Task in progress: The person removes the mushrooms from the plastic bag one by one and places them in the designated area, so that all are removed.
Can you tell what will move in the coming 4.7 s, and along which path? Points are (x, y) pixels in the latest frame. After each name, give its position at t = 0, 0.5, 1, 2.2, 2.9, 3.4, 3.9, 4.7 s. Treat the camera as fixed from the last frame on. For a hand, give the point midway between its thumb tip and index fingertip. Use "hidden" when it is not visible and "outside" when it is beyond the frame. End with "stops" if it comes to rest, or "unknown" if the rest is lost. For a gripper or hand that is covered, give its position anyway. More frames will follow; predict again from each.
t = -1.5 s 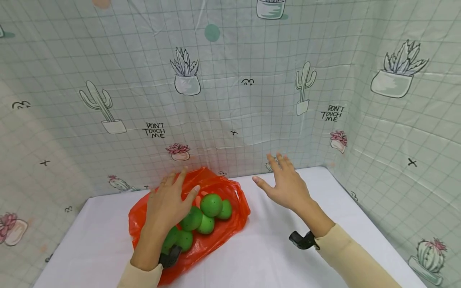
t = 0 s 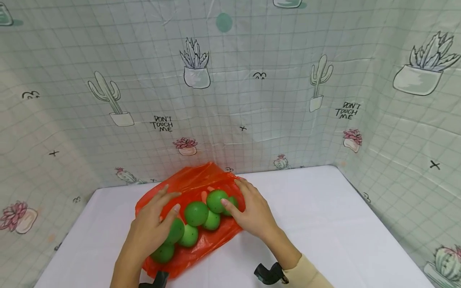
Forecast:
green-capped toy mushroom: (217, 201) (217, 201) (217, 201) (217, 200) (217, 200) (216, 198) (217, 194) (249, 171)
left hand: (184, 198) (177, 202) (168, 203) (164, 199) (161, 198) (156, 200) stops
right hand: (231, 189) (223, 195) (217, 198) (220, 196) (220, 196) (220, 194) (223, 191) (256, 171)

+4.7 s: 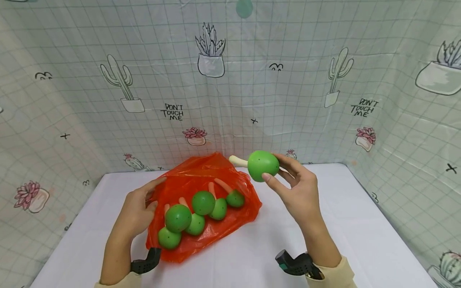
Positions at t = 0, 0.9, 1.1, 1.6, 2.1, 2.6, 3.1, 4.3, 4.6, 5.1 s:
green-capped toy mushroom: (261, 166) (274, 171) (273, 175) (273, 179) (272, 190) (272, 194) stops
right hand: (269, 165) (280, 169) (279, 172) (277, 176) (277, 190) (276, 195) (276, 195) (279, 183) (279, 175) (267, 174)

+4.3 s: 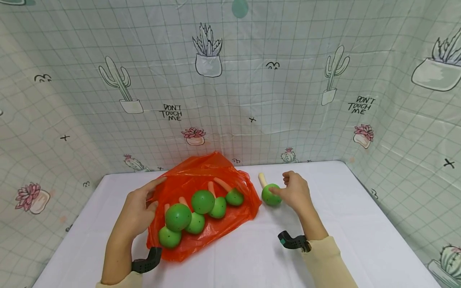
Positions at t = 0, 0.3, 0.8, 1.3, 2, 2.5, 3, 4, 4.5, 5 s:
right hand: (278, 181) (277, 174) (265, 172) (251, 176) (226, 187) (208, 194) (205, 195) (204, 195) (204, 194) (207, 191)

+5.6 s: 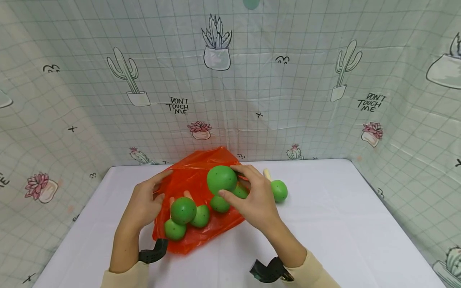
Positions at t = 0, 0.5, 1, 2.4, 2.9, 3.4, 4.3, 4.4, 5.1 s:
green-capped toy mushroom: (222, 181) (243, 169) (269, 159) (292, 170) (295, 177) (294, 181) stops
right hand: (226, 179) (248, 169) (273, 160) (296, 170) (299, 176) (298, 181) (301, 175) (301, 174) (280, 165)

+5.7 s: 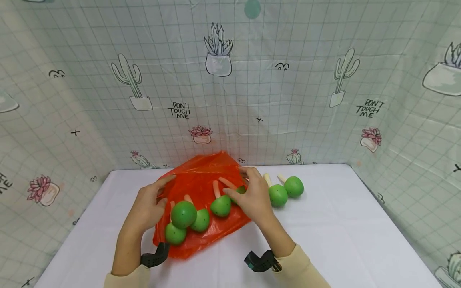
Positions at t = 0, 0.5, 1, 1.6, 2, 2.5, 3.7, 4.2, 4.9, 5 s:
green-capped toy mushroom: (184, 214) (184, 214) (183, 213) (183, 214) (183, 213) (183, 212) (204, 195) (220, 185) (256, 168) (263, 165)
right hand: (233, 178) (202, 196) (186, 206) (184, 210) (184, 212) (185, 209) (207, 193) (224, 184) (260, 168) (267, 165)

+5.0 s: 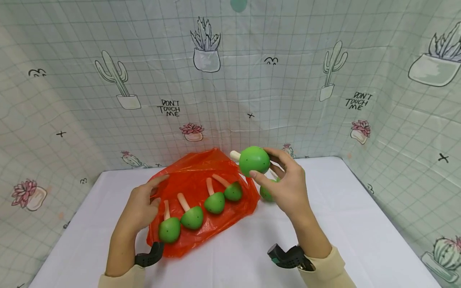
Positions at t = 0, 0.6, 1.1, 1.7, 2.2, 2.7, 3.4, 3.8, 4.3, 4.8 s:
green-capped toy mushroom: (254, 162) (289, 151) (301, 155) (305, 165) (306, 170) (308, 179) (306, 183) stops
right hand: (258, 161) (294, 151) (306, 154) (311, 163) (311, 167) (312, 177) (311, 182) (312, 181) (313, 172) (303, 165)

